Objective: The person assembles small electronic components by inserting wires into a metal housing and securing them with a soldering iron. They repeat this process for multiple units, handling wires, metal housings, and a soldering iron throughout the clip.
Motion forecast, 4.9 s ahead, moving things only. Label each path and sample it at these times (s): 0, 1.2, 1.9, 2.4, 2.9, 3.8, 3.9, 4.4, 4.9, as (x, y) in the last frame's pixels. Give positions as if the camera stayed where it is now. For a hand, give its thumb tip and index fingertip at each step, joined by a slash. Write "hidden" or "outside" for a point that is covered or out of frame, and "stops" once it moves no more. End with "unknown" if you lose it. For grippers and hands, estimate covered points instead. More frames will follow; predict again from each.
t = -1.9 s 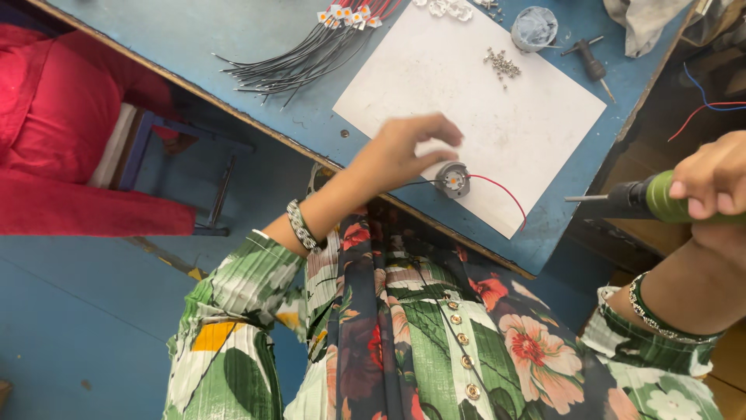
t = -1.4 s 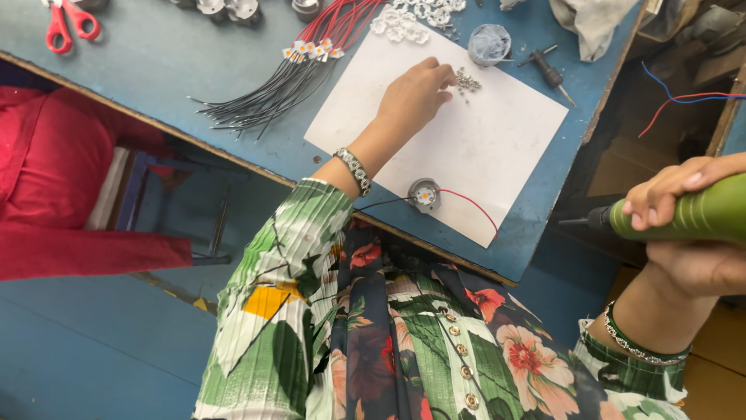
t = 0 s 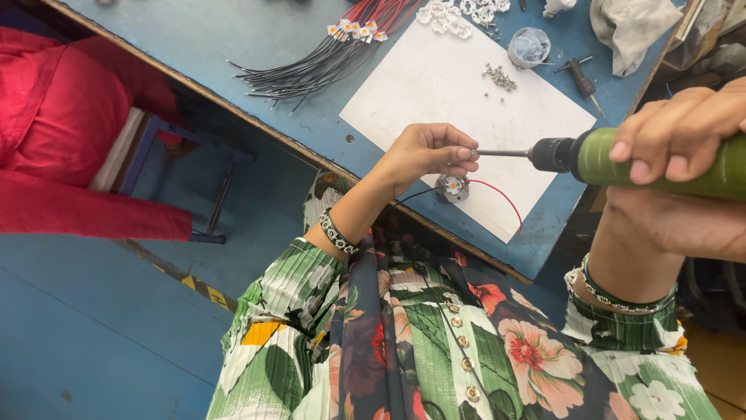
green electric screwdriver: (635, 159) (602, 179) (581, 143) (578, 145) (587, 148) (590, 183) (587, 184) (570, 170) (584, 163)
left hand: (466, 151)/(473, 146) (447, 226)/(461, 162) (448, 218)/(463, 175) (450, 217)/(465, 175) (451, 219)/(464, 177) (454, 215)/(453, 173) stops
right hand: outside/(711, 146) (714, 248)/(596, 159) (687, 189)/(542, 141) (682, 186)/(540, 146) (696, 185)/(554, 148) (713, 226)/(624, 163) (703, 229)/(623, 166) (673, 215)/(582, 155) (688, 208)/(583, 147)

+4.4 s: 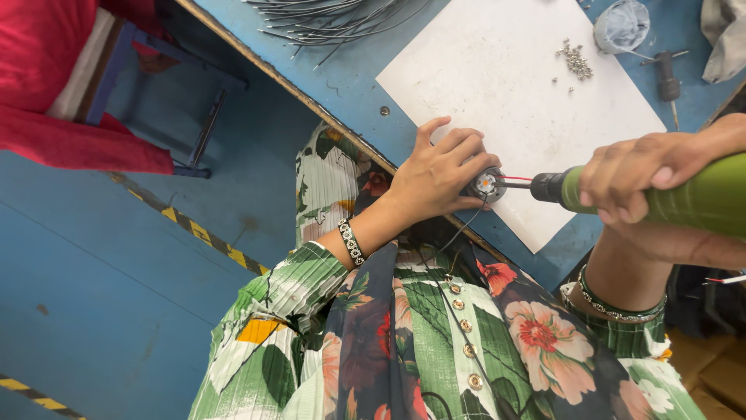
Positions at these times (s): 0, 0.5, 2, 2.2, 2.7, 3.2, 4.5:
green electric screwdriver: (647, 194) (697, 235) (713, 233) (717, 234) outside outside outside
round metal LED housing with red and black wires: (486, 184) (483, 181) (516, 224) (516, 225) (461, 165) (469, 174) (464, 180)
left hand: (482, 208)/(495, 163) (476, 204)/(495, 163) (529, 271)/(538, 201) (531, 276)/(533, 196) (472, 186)/(469, 143) (469, 156)/(477, 130) (426, 170)/(423, 166)
right hand: outside/(667, 179) outside/(674, 172) outside/(741, 211) outside/(738, 203) outside/(733, 166) (694, 159)/(707, 131) (451, 195)/(467, 158)

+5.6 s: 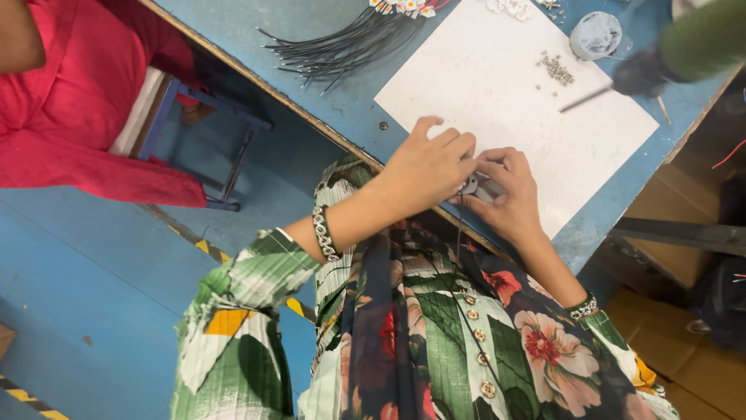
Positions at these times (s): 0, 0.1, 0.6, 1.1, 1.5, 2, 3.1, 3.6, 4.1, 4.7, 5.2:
round metal LED housing with red and black wires: (473, 184) (477, 185) (462, 182) (465, 183) (468, 186) (447, 233) (473, 159) (481, 175) stops
left hand: (460, 177)/(460, 167) (461, 192)/(464, 174) (460, 200)/(468, 159) (468, 184)/(461, 166) (472, 212)/(479, 171) (444, 262)/(460, 229) (467, 193)/(473, 139) (488, 202)/(473, 153) (485, 200)/(477, 149) (487, 197)/(476, 154) (487, 197)/(476, 160)
right hand: (455, 200)/(471, 164) (458, 199)/(472, 164) (484, 186)/(486, 175) (485, 188)/(486, 180) (490, 192)/(490, 185) (526, 254)/(522, 248) (521, 203)/(523, 178) (545, 179)/(535, 180) (499, 178)/(507, 176) (490, 183)/(497, 184) (487, 179)/(496, 182)

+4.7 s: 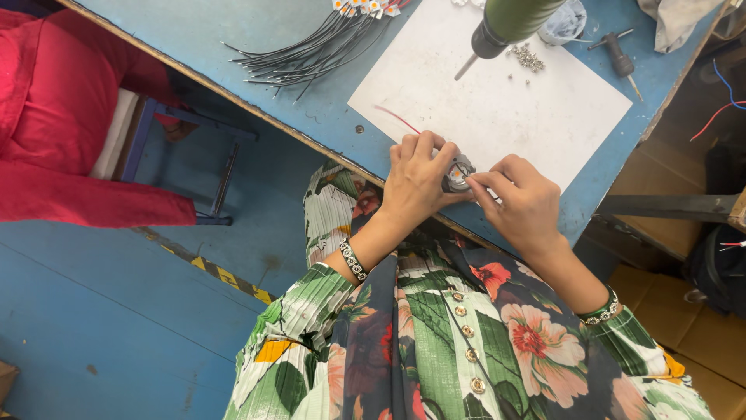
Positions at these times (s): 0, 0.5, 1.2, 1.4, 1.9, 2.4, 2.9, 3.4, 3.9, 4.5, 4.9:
round metal LED housing with red and black wires: (457, 175) (458, 175) (456, 173) (455, 171) (452, 172) (457, 171) (453, 168) (456, 167) (453, 178) (457, 182) (465, 195)
left hand: (471, 194)/(454, 153) (471, 194)/(455, 159) (469, 189)/(457, 154) (470, 188)/(457, 150) (462, 186)/(459, 148) (470, 182)/(452, 147) (462, 183)/(452, 143) (441, 145)/(453, 122) (412, 172)/(408, 171) (435, 187)/(427, 180) (437, 199)/(429, 195)
right hand: (471, 180)/(478, 181) (468, 177)/(477, 179) (465, 169)/(477, 174) (467, 167)/(477, 171) (456, 167)/(467, 168) (464, 167)/(478, 168) (454, 161)/(465, 160) (431, 197)/(474, 140) (448, 194)/(458, 155) (446, 199)/(459, 153) (447, 212)/(469, 162)

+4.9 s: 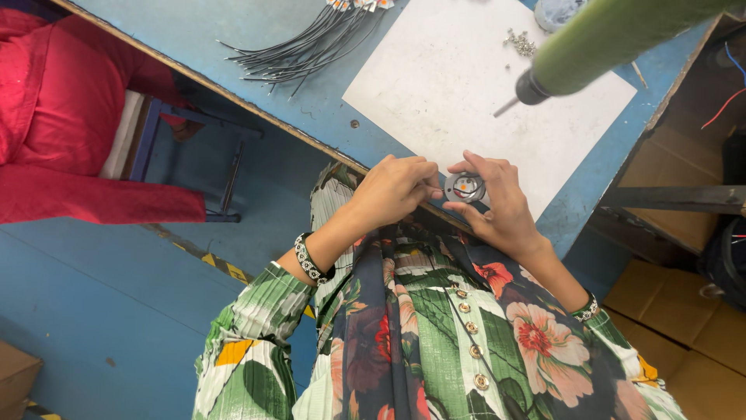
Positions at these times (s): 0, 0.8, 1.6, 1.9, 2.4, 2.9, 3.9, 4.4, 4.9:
left hand: (438, 192)/(430, 189) (445, 173)/(441, 174) (447, 174)/(441, 172) (448, 172)/(440, 173) (445, 177)/(437, 174) (444, 191)/(441, 192) (412, 204)/(413, 202) (370, 222)/(367, 220) (319, 185)/(331, 178)
right hand: (448, 205)/(469, 154) (472, 182)/(477, 165) (468, 185)/(466, 176) (464, 171)/(470, 165) (452, 190)/(472, 154) (455, 208)/(481, 171) (444, 212)/(457, 178) (442, 213)/(456, 179) (459, 214)/(481, 177)

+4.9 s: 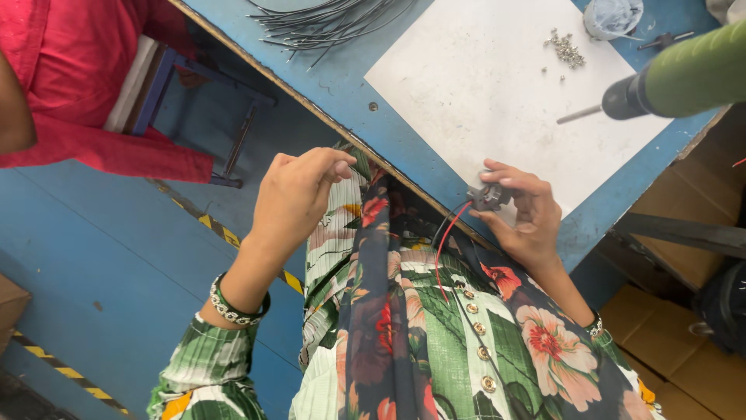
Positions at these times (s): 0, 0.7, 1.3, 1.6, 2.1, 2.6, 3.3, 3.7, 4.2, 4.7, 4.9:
round metal LED housing with red and black wires: (490, 196) (524, 212) (518, 219) (494, 190) (488, 181) (495, 179) (500, 189) (502, 191) (500, 182) (511, 178) (511, 178)
left hand: (334, 169)/(348, 163) (470, 254)/(474, 228) (469, 253)/(475, 252) (420, 154)/(426, 151) (440, 188)/(433, 167) (451, 186)/(450, 160) (492, 178)/(497, 160) (493, 185)/(497, 162) (480, 175)/(492, 154) (491, 184)/(502, 159) (493, 185)/(501, 159)
right hand: (474, 215)/(504, 180) (489, 213)/(547, 242) (477, 226)/(533, 239) (473, 202)/(498, 168) (470, 198)/(490, 181) (485, 197)/(491, 184) (487, 195)/(515, 187) (484, 198)/(518, 189) (491, 196)/(531, 170) (506, 184)/(511, 157) (509, 184)/(512, 158)

